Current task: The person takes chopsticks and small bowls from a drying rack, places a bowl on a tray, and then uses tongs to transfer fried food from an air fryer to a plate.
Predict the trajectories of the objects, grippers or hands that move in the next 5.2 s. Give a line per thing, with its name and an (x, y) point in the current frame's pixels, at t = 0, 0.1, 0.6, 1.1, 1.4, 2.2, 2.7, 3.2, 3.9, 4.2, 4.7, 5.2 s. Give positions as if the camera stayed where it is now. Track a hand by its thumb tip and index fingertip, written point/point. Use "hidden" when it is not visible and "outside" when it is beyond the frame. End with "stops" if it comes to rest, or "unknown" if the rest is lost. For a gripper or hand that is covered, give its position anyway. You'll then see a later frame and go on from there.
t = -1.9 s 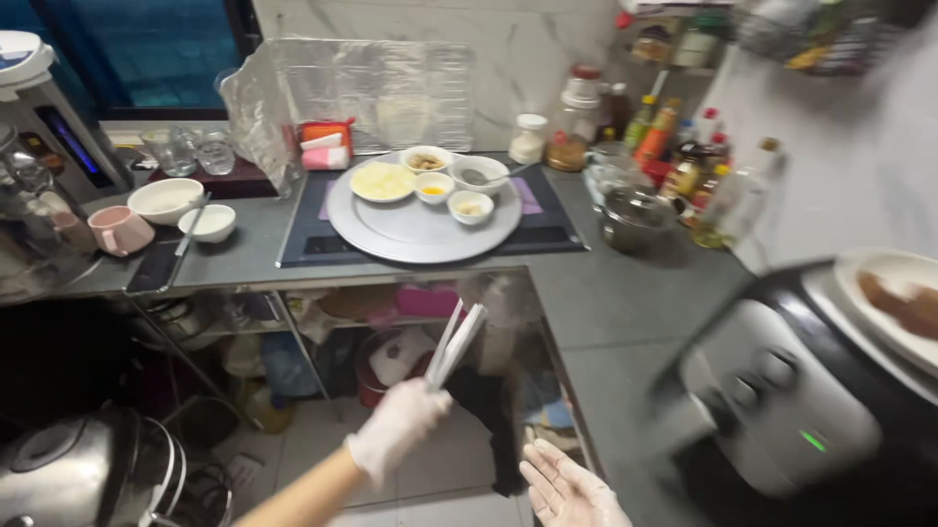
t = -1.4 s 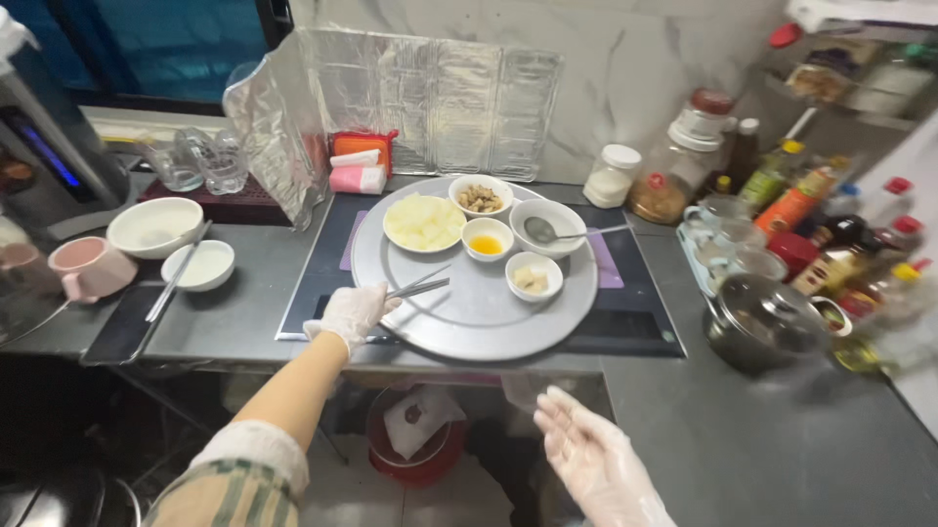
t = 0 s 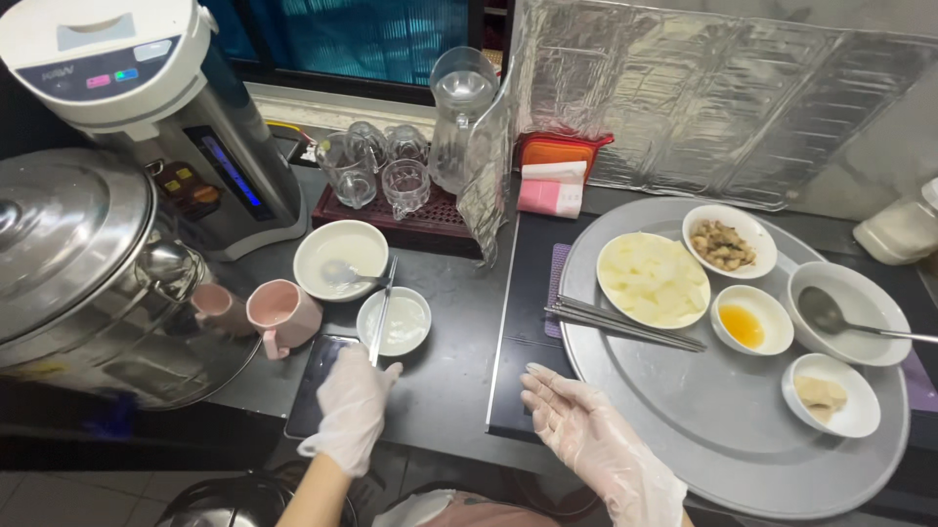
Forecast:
pair of metal chopsticks: (383, 310) (383, 309) (537, 330) outside outside hidden hidden hidden hidden hidden hidden hidden
left hand: (397, 374)/(370, 372) (380, 376)/(374, 378) (500, 406)/(524, 417) outside outside unknown
right hand: (555, 389)/(537, 379) (556, 391)/(540, 379) (597, 448)/(571, 426) outside outside unknown

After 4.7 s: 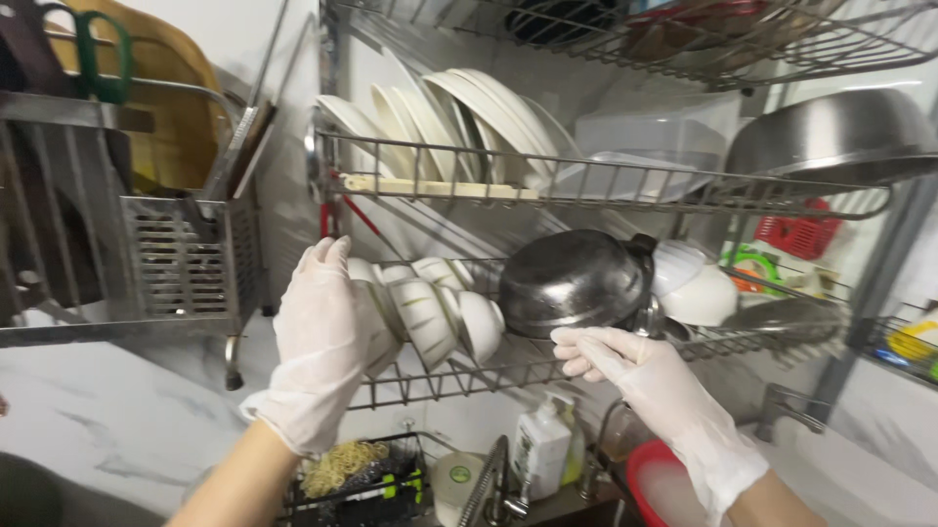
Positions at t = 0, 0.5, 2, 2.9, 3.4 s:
stack of white patterned bowls: (403, 303) (390, 306) (397, 315) (385, 313) (376, 302)
left hand: (351, 288)/(351, 253) (342, 298)/(338, 277) (326, 287)/(310, 273) (330, 300)/(312, 252) (340, 293)/(337, 262)
right hand: (585, 350)/(561, 344) (448, 280)/(453, 261) (373, 321)/(443, 267) (362, 344)/(412, 274) (404, 299)/(409, 252)

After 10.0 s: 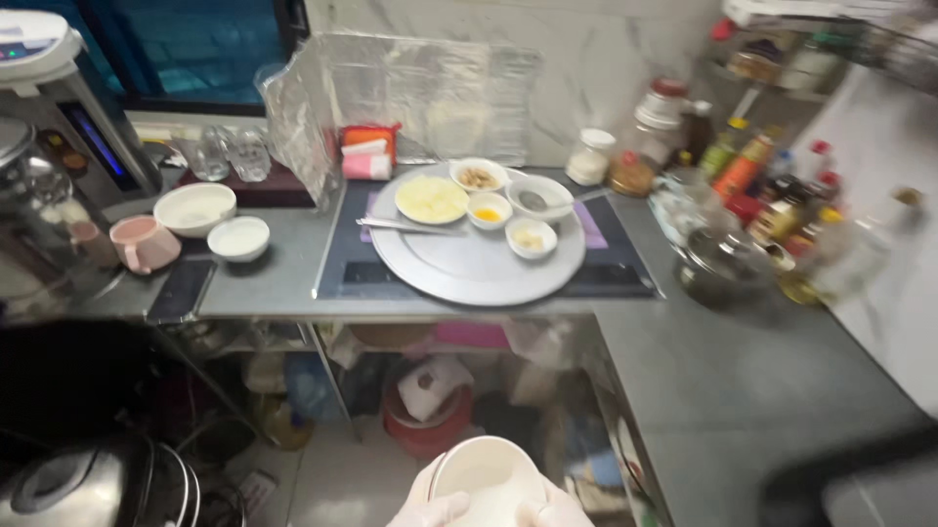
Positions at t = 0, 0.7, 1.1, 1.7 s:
stack of white patterned bowls: (487, 483) (446, 263) stops
left hand: (464, 498)/(451, 456) (434, 265)/(439, 256) (419, 250)/(429, 250) (415, 247)/(418, 244)
right hand: (520, 505)/(504, 464) (443, 248)/(460, 259) (450, 272)/(460, 271) (452, 277)/(462, 282)

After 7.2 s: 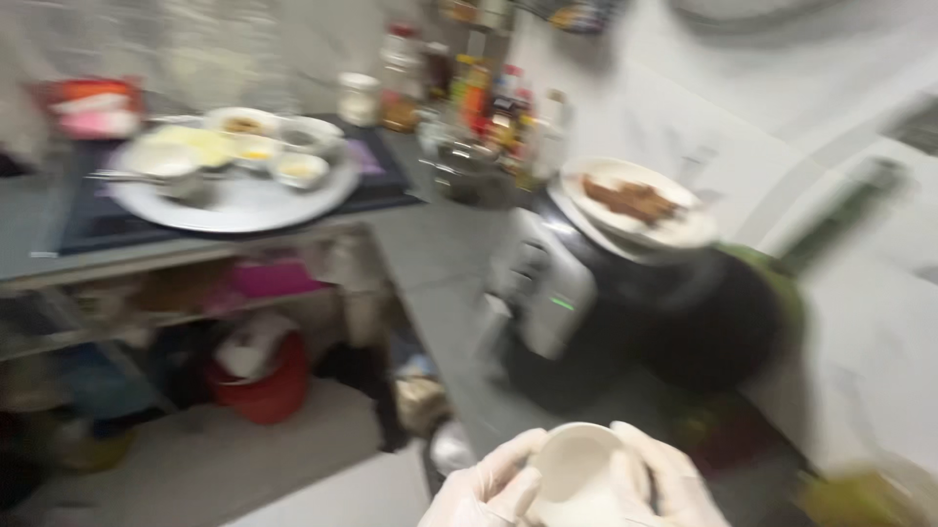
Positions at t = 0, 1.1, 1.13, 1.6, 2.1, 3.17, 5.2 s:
small white bowl: (582, 471) (254, 209) (254, 208) (254, 200) stops
left hand: (535, 483)/(544, 442) (252, 243)/(264, 252) (253, 242)/(264, 250) (239, 250)/(229, 255) outside outside (370, 379)/(385, 384)
right hand: (619, 471)/(621, 436) (329, 245)/(324, 246) (327, 245)/(322, 246) (327, 256)/(322, 259) (194, 264)/(186, 267) (91, 272)/(91, 279) unknown

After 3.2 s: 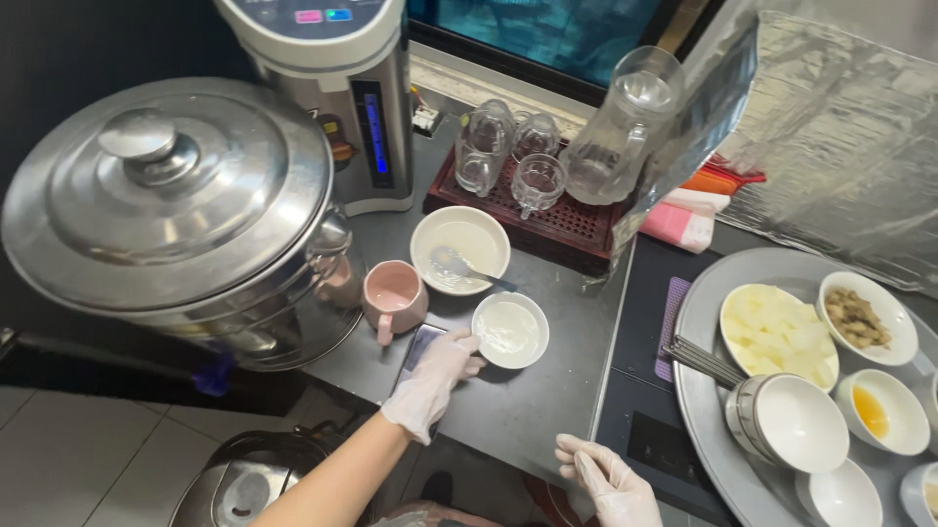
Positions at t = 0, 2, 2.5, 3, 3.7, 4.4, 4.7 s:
left hand: (480, 344)/(483, 338) outside outside outside unknown

